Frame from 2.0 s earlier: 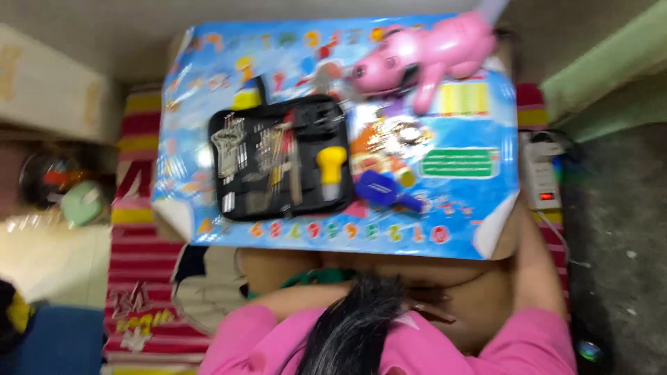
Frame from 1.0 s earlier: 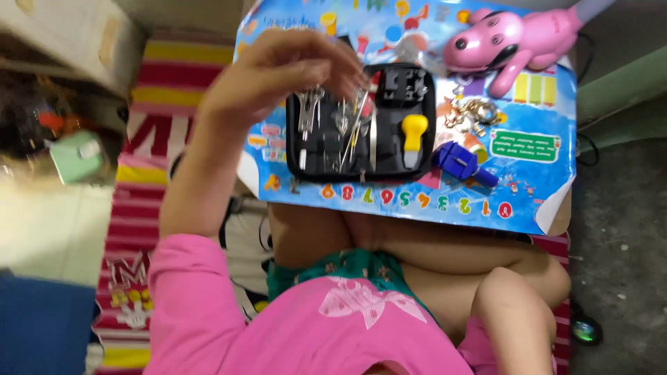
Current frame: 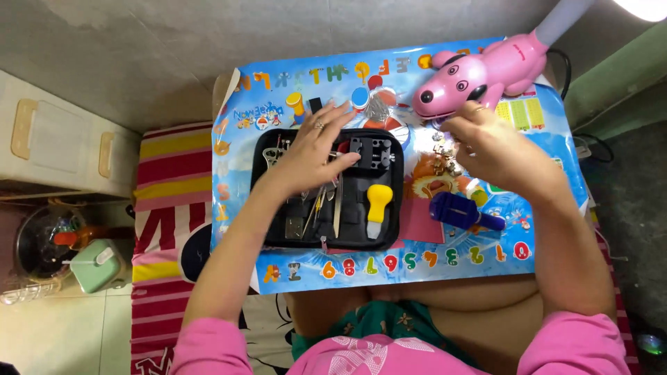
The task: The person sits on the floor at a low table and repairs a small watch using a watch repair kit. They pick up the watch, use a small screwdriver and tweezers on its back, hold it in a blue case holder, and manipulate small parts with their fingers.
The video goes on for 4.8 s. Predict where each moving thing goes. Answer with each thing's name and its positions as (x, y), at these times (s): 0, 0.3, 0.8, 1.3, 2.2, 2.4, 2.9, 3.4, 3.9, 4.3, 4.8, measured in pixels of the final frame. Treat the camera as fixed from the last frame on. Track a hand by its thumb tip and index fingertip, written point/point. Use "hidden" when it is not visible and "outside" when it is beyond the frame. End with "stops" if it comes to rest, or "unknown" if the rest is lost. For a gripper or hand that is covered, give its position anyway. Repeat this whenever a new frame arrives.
black watch repair tool case: (325, 191) (324, 195) (324, 195) (324, 195) (324, 195) (324, 195) (298, 187) (290, 180) stops
gold metal watch: (452, 148) (394, 173) (378, 183) (370, 189) (414, 235) (388, 196) (347, 160) (388, 200) (387, 198) (391, 198) hidden
blue watch link remover: (463, 213) (463, 213) (463, 213) (463, 213) (441, 241) (433, 236) (463, 234) (390, 230) (399, 232) stops
yellow-handled case knife: (377, 207) (377, 207) (377, 207) (377, 207) (377, 207) (338, 195) (322, 191) (307, 187) stops
left hand: (360, 156)/(355, 111) (391, 188)/(389, 135) (377, 202)/(381, 174) (375, 195)/(378, 172) (409, 235)/(414, 231) (377, 199)/(377, 190) (347, 168)/(342, 162) (390, 202)/(388, 201) (385, 201)/(389, 199) (379, 212)/(391, 199) (386, 218)/(390, 205)
right hand: (460, 147)/(444, 130) (389, 167)/(383, 159) (388, 180)/(382, 164) (387, 187)/(378, 176) (436, 258)/(434, 219) (416, 247)/(437, 212) (468, 254)/(473, 228) (364, 261)/(388, 229) (456, 120)/(453, 119) (446, 130)/(443, 131) (341, 170)/(325, 166)

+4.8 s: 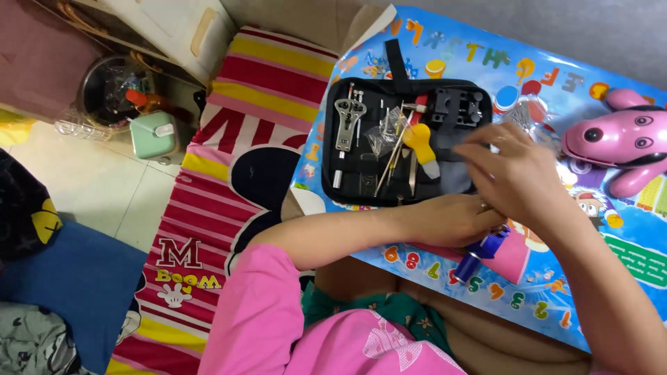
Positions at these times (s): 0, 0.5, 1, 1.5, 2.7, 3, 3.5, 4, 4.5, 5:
gold metal watch: hidden hidden hidden (498, 229) (482, 223) (493, 224) (490, 215) (505, 239) hidden hidden
small watchmaker's hammer: (397, 146) (393, 153) (446, 126) outside (664, 328) (661, 343) outside (633, 248) (513, 175) hidden
yellow-handled case knife: (422, 148) (422, 148) (422, 148) (422, 148) (422, 148) (422, 148) (422, 148) (422, 148) (422, 148) (403, 150)
left hand: (484, 232)/(499, 221) (497, 231)/(510, 219) (504, 225)/(509, 220) (490, 227)/(503, 229) (479, 234)/(510, 217) (484, 222)/(488, 221) (493, 222)/(497, 214) (508, 247)/(512, 243) (503, 257)/(513, 253) (494, 253)/(510, 248)
right hand: (473, 163)/(458, 151) (424, 128)/(414, 126) (483, 89)/(486, 106) (604, 258)/(594, 246) (600, 284)/(618, 276) (622, 322)/(638, 311) (659, 319)/outside (596, 251)/(604, 244) (516, 189)/(536, 199) (401, 162)/(402, 128)

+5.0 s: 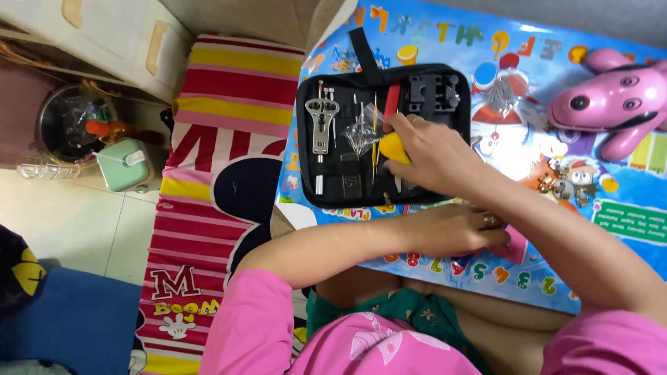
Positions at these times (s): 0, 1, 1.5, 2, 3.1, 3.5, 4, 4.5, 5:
gold metal watch: hidden hidden hidden (515, 233) (506, 223) (504, 228) stops
yellow-handled case knife: (395, 149) (422, 156) (436, 159) stops
thin metal pin punch: hidden hidden hidden hidden hidden (619, 207) (543, 237) (530, 229) (534, 229)
left hand: (498, 244)/(514, 237) (503, 250)/(506, 241) (518, 246)/(517, 238) (519, 235)/(527, 234) (523, 224)/(532, 222) (524, 232)/(531, 230) (520, 233)/(527, 231) (523, 230)/(521, 230) (523, 229)/(522, 227)
right hand: (394, 161)/(391, 126) (384, 164)/(387, 162) (525, 170)/(522, 164) (642, 201)/(637, 196) (633, 205)/(619, 216) (631, 214)/(626, 214) (560, 239)/(550, 234) (536, 228)/(531, 228) (546, 229)/(538, 226)

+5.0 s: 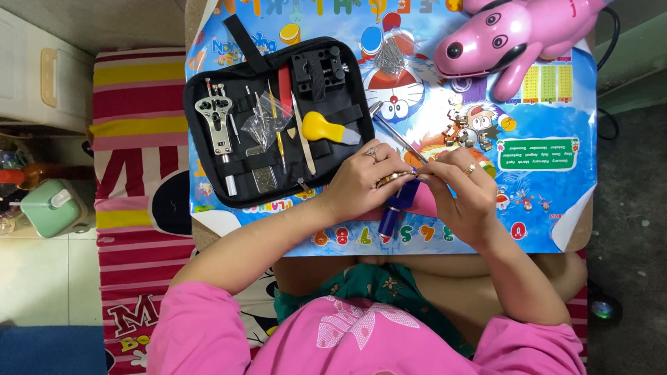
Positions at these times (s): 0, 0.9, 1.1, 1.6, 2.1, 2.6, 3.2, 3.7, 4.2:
gold metal watch: (391, 179) (407, 137) (398, 128) (383, 122) (386, 124) (386, 128) (390, 134) (389, 135) (380, 127)
small watchmaker's hammer: (399, 140) (399, 140) (399, 140) (408, 140) (483, 173) (495, 161) (453, 158) (454, 148) (484, 129)
thin metal pin punch: (415, 173) (426, 124) (424, 108) (414, 107) (413, 113) (415, 116) (417, 122) (418, 122) (409, 104)
left hand: (411, 175)/(410, 173) (433, 134)/(433, 130) (433, 120)/(430, 116) (411, 113)/(406, 115) (410, 118)/(405, 120) (410, 123)/(406, 122) (415, 126)/(408, 129) (417, 128)/(408, 132) (408, 118)/(402, 118)
right hand: (424, 170)/(418, 169) (436, 114)/(434, 121) (431, 101)/(434, 106) (427, 164)/(421, 141) (489, 202)/(473, 187) (504, 211)/(500, 191) (477, 194)/(464, 190) (479, 187)/(467, 188) (451, 159)/(446, 152)

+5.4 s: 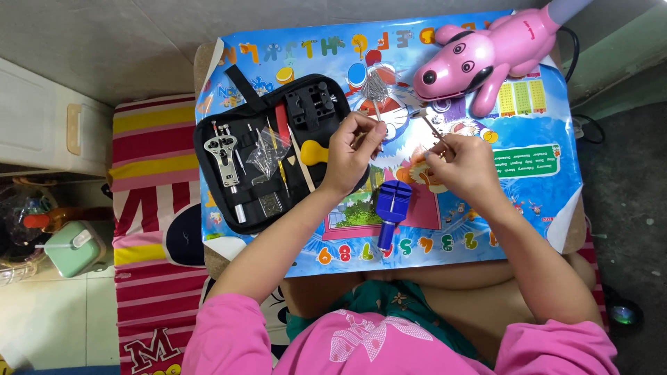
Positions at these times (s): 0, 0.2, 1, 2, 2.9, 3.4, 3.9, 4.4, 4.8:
gold metal watch: (360, 140) (376, 147) (389, 155) (390, 155) (379, 169) (381, 169) (382, 168) (391, 157) (395, 157)
small watchmaker's hammer: (435, 131) (447, 121) (420, 132) (418, 137) (452, 167) (444, 176) (437, 156) (440, 140) (426, 140)
thin metal pin punch: (376, 111) (399, 124) (405, 145) hidden hidden hidden hidden (412, 149) hidden
left hand: (383, 128)/(381, 134) (400, 138)/(394, 139) (407, 149)/(393, 147) (407, 151)/(396, 146) (394, 140)/(387, 150) (394, 141)/(388, 152) (393, 136)/(389, 155) (404, 156)/(409, 150) (407, 157)/(416, 146)
right hand: (435, 158)/(432, 157) (417, 137)/(422, 124) (410, 136)/(406, 139) (409, 135)/(412, 147) (427, 151)/(425, 151) (419, 158)/(417, 157) (416, 143)/(413, 145) (424, 136)/(420, 141) (418, 137)/(422, 147)

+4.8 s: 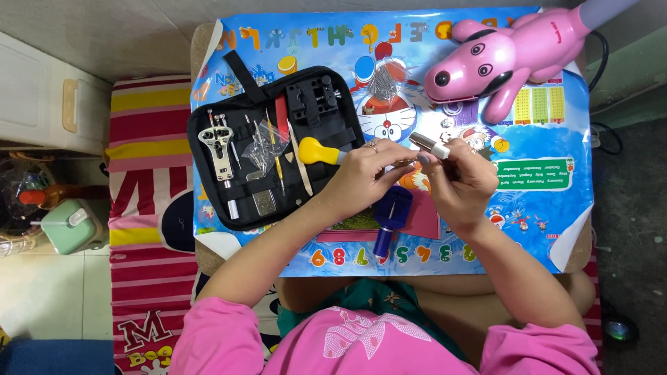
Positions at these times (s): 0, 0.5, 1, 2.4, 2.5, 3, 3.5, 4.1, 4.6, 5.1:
gold metal watch: (398, 165) (396, 163) (398, 163) (384, 168) (385, 166) (386, 168) (383, 159) (382, 162) (386, 158) (389, 157)
small watchmaker's hammer: (434, 150) (428, 157) (432, 155) (456, 183) (474, 189) (479, 184) (464, 174) (452, 171) stops
left hand: (412, 165)/(422, 154) (411, 163)/(413, 158) (419, 165)/(418, 158) (409, 167)/(404, 165) (409, 166)/(402, 164) (408, 167)/(404, 164) (408, 162)/(403, 156) (408, 163)/(401, 157) (408, 160)/(401, 154) (411, 161)/(406, 151)
right hand: (425, 146)/(428, 157) (418, 149)/(424, 154) (418, 150)/(424, 163) (474, 203)/(472, 190) (492, 209)/(495, 196) (495, 203)/(503, 192) (483, 189)/(484, 181) (472, 188)/(470, 182) stops

